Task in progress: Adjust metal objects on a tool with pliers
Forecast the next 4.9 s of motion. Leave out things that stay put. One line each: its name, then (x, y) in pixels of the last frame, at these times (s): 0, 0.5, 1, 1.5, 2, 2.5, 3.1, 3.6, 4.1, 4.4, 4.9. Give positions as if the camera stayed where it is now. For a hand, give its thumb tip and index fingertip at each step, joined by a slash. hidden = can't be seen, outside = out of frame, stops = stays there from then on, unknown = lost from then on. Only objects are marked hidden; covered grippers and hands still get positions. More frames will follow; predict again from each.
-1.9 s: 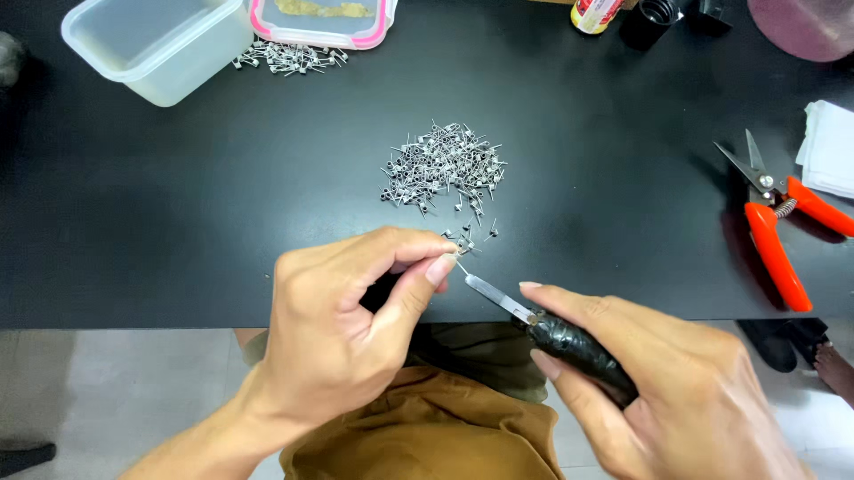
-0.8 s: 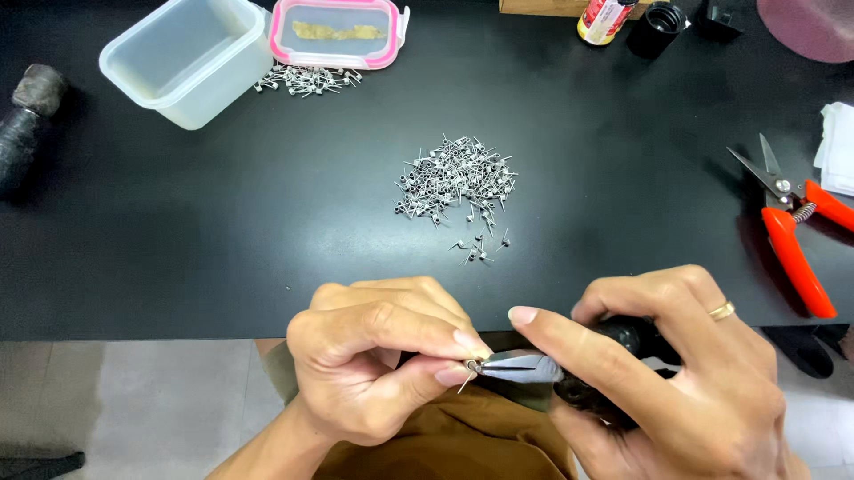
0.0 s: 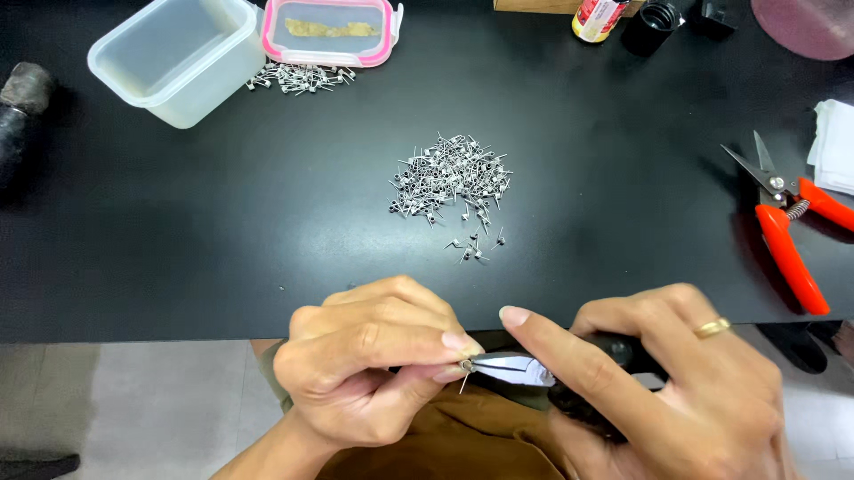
black-handled pliers: (571, 375) (619, 349) (600, 361) (580, 377) (577, 382) (578, 377) (587, 370) (580, 365) (585, 377) (586, 374) (592, 329)
yellow and black screwdriver: hidden hidden hidden hidden hidden (423, 368) hidden hidden hidden hidden (444, 327)
small metal torsion spring: (467, 367) (451, 367) (465, 374) (464, 367) (455, 380) (457, 383) (467, 380) (469, 372) (460, 385) (459, 386) (489, 342)
left hand: (456, 338)/(458, 347) (454, 353)/(445, 347) (458, 350)/(451, 353) (455, 337)/(448, 349) (451, 356)/(440, 362) (461, 382)/(446, 367) (471, 368)/(458, 366) (473, 363)/(461, 361) (464, 376)/(452, 373) (465, 374)/(451, 373) (496, 344)/(498, 330)
right hand: (560, 353)/(517, 315) (596, 326)/(560, 287) (580, 349)/(543, 305) (580, 371)/(520, 318) (589, 370)/(520, 325) (569, 369)/(505, 338) (604, 352)/(519, 321) (612, 349)/(518, 316) (605, 355)/(521, 324) (604, 345)/(524, 325) (501, 329)/(530, 310)

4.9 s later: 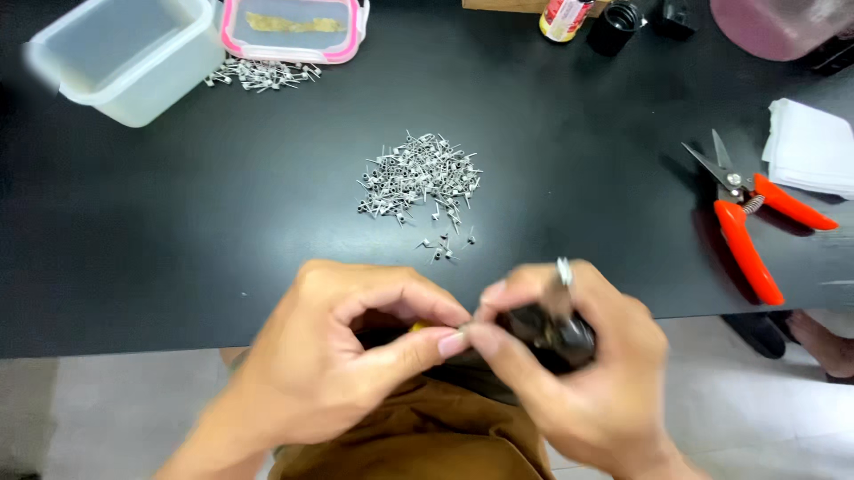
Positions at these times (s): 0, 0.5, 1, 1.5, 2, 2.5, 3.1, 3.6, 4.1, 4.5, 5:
black-handled pliers: (558, 327) (541, 294) (478, 369) (433, 365) (433, 371) (442, 368) (482, 376) (505, 302) (543, 320) (574, 323) (610, 260)
yellow and black screwdriver: (411, 329) (431, 318) (396, 274) (394, 274) (385, 276) (388, 282) (388, 284) (411, 304) (315, 269) (254, 235) (257, 155)
small metal torsion spring: (454, 340) (480, 306) (438, 267) (432, 267) (421, 268) (424, 275) (423, 274) (450, 297) (353, 266) (328, 68) (328, 68)
left hand: (463, 345)/(466, 330) (444, 335)/(489, 314) (419, 299)/(443, 265) (414, 294)/(437, 265) (406, 294)/(424, 268) (410, 300)/(431, 277) (409, 307)/(431, 274) (434, 326)/(463, 305) (333, 290)/(364, 266) (274, 255)/(294, 223) (270, 180)/(266, 127)
right hand: (469, 329)/(498, 309) (479, 316)/(501, 284) (467, 363)/(439, 333) (436, 359)/(395, 343) (435, 370)/(397, 350) (441, 362)/(404, 355) (484, 372)/(441, 353) (474, 308)/(477, 282) (514, 316)/(518, 295) (553, 321)/(552, 293) (593, 266)/(603, 216)

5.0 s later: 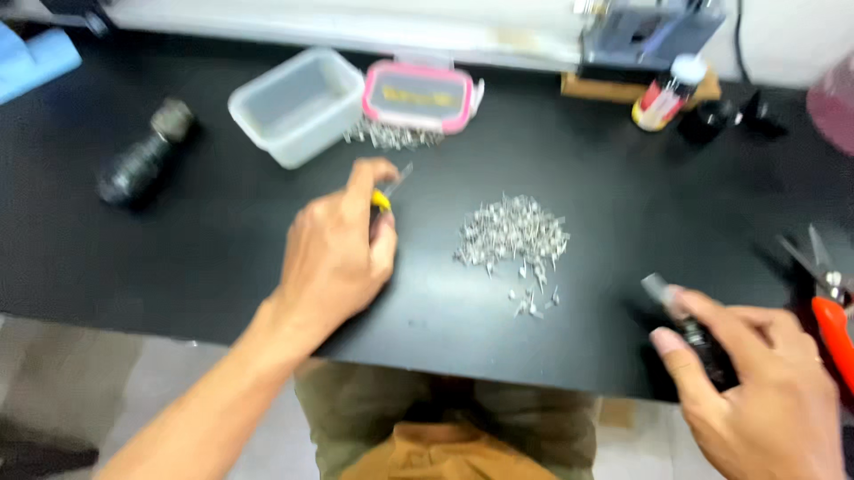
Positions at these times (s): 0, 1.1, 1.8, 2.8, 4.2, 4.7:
black-handled pliers: (694, 333) (713, 315) (713, 315) (616, 341) (626, 351) (626, 358)
yellow and black screwdriver: (380, 200) (491, 307) (523, 367) (521, 296) (516, 315) (515, 319)
small metal torsion spring: (554, 297) hidden (565, 354) (553, 267) (553, 302) (550, 306)
left hand: (386, 221)/(391, 179) (505, 327)/(520, 309) (538, 390)/(562, 380) (534, 313)/(560, 258) (522, 326)/(554, 298) (520, 327)/(551, 301)
right hand: (671, 337)/(685, 289) (596, 303)/(592, 307) (569, 370)/(569, 359) (599, 339)/(602, 289) (611, 340)/(602, 306) (613, 350)/(600, 312)

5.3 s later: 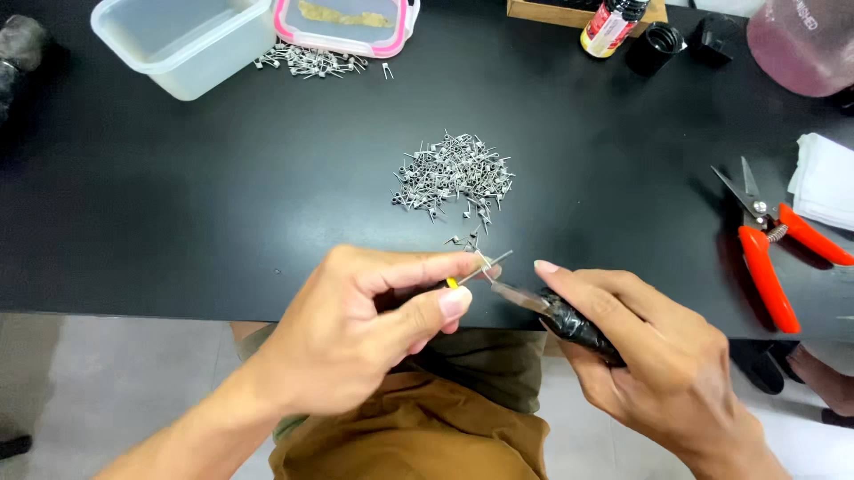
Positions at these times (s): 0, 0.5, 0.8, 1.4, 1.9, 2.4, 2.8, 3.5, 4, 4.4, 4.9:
black-handled pliers: (566, 319) (565, 319) (566, 317) (568, 318) (568, 325) (558, 354) (609, 351) (565, 371) (565, 374) (570, 376) (597, 367)
yellow and black screwdriver: (452, 283) (451, 281) (445, 282) (407, 337) (405, 317) (403, 294) hidden hidden hidden hidden hidden
small metal torsion spring: (486, 264) (483, 264) (481, 260) (471, 276) (468, 276) (468, 268) (448, 318) (460, 363) (461, 362) (454, 364) (464, 379)
left hand: (458, 295)/(485, 265) (457, 293)/(485, 266) (471, 309)/(494, 245) (460, 281)/(465, 293) (452, 277)/(461, 296) (450, 269)/(461, 272) (444, 327)/(442, 312) (460, 352)/(457, 346) (460, 346)/(459, 344) (455, 352)/(451, 344) (459, 352)/(455, 356)
right hand: (565, 315)/(545, 273) (558, 320)/(544, 273) (557, 327)/(544, 276) (566, 328)/(544, 273) (566, 334)/(543, 282) (542, 379)/(531, 307) (572, 333)/(572, 295) (571, 344)/(518, 318) (583, 348)/(516, 321) (585, 354)/(522, 322) (573, 351)/(546, 309)

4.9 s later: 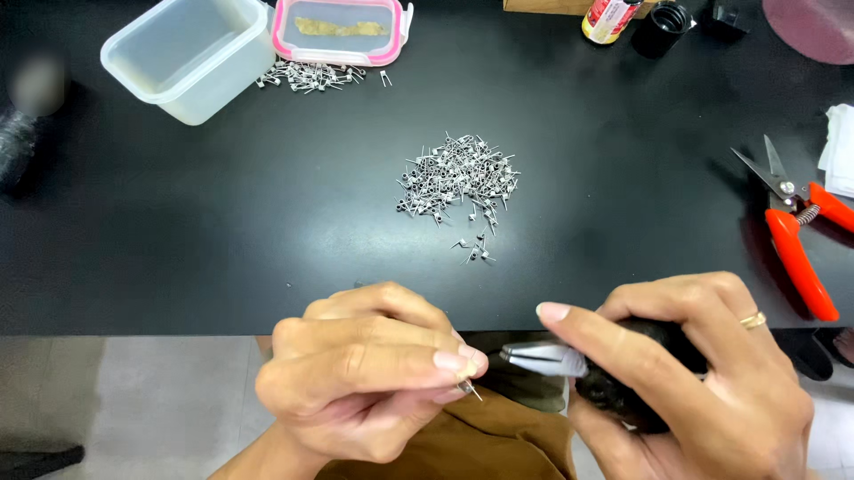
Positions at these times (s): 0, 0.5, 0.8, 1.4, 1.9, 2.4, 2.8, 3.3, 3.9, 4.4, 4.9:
black-handled pliers: (607, 368) (582, 385) (578, 383) (584, 388) (583, 385) (573, 377) (581, 377) (604, 347) (573, 299) (580, 331) (484, 373)
yellow and black screwdriver: hidden hidden hidden hidden hidden hidden hidden hidden (460, 329) (435, 296) (432, 274)
small metal torsion spring: (467, 385) (467, 382) (462, 380) (463, 404) (467, 398) (469, 383) (461, 391) (457, 389) (510, 322) (483, 298) (474, 273)
left hand: (462, 358)/(456, 363) (455, 349)/(449, 364) (455, 352)/(447, 365) (461, 394)/(449, 389) (469, 390)/(457, 382) (467, 377)/(459, 372) (464, 383)/(452, 380) (462, 381)/(447, 378) (474, 350)/(520, 334) (458, 323)/(488, 304) (451, 299)/(475, 277)
right hand: (586, 351)/(552, 309) (563, 370)/(528, 328) (578, 368)/(527, 326) (588, 375)/(514, 358) (597, 351)/(525, 339) (598, 342)/(524, 333) (595, 347)/(527, 338) (584, 342)/(547, 315) (529, 319)/(536, 289) (563, 339)/(546, 300) (487, 370)/(442, 347)

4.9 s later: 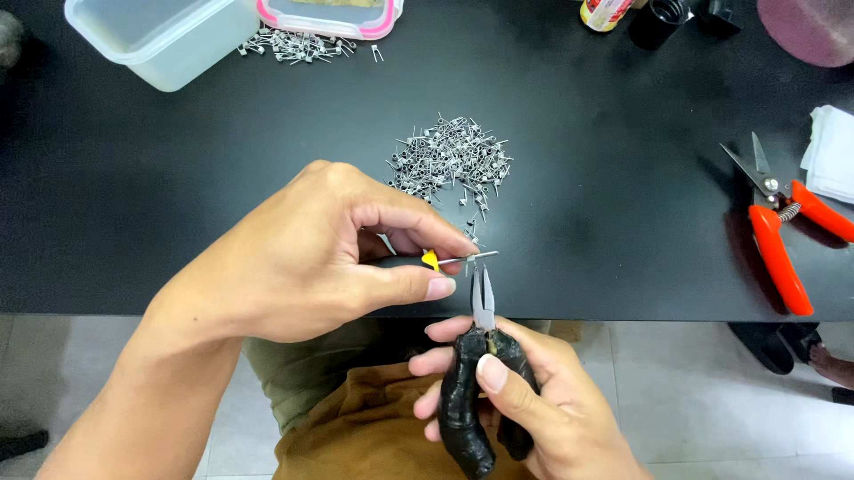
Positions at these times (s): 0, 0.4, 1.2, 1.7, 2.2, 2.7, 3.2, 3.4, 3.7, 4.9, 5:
black-handled pliers: (484, 363) (483, 359) (486, 361) (548, 350) (587, 312) (681, 231) (710, 241) stops
yellow and black screwdriver: (427, 260) (427, 263) (441, 263) (448, 278) (470, 305) (432, 272) (435, 257) (477, 237) (488, 235) (480, 241) (479, 240)
small metal torsion spring: (471, 260) (471, 262) (483, 259) (495, 276) (517, 303) (471, 269) (471, 239) (501, 210) (507, 198) (495, 201) (493, 200)
red-handled snips: (782, 209) (782, 209) (782, 209) (782, 209) (782, 209) (782, 209) (841, 211) (705, 288) (601, 291) (545, 296) (542, 296)
left hand: (447, 286)/(471, 265) (454, 288)/(471, 266) (464, 286)/(482, 264) (473, 307)/(496, 279) (494, 330)/(523, 316) (446, 298)/(470, 271) (457, 275)/(468, 242) (494, 251)/(495, 212) (511, 250)/(503, 206) (500, 251)/(483, 205) (499, 251)/(482, 206)
right hand: (481, 360)/(433, 336) (477, 354)/(436, 342) (480, 357)/(438, 338) (545, 347)/(504, 320) (512, 316)/(535, 294) (649, 235)/(668, 188) (801, 227)/(832, 175) (638, 338)/(643, 243) (545, 324)/(488, 295) (515, 324)/(476, 296) (514, 326)/(478, 302)

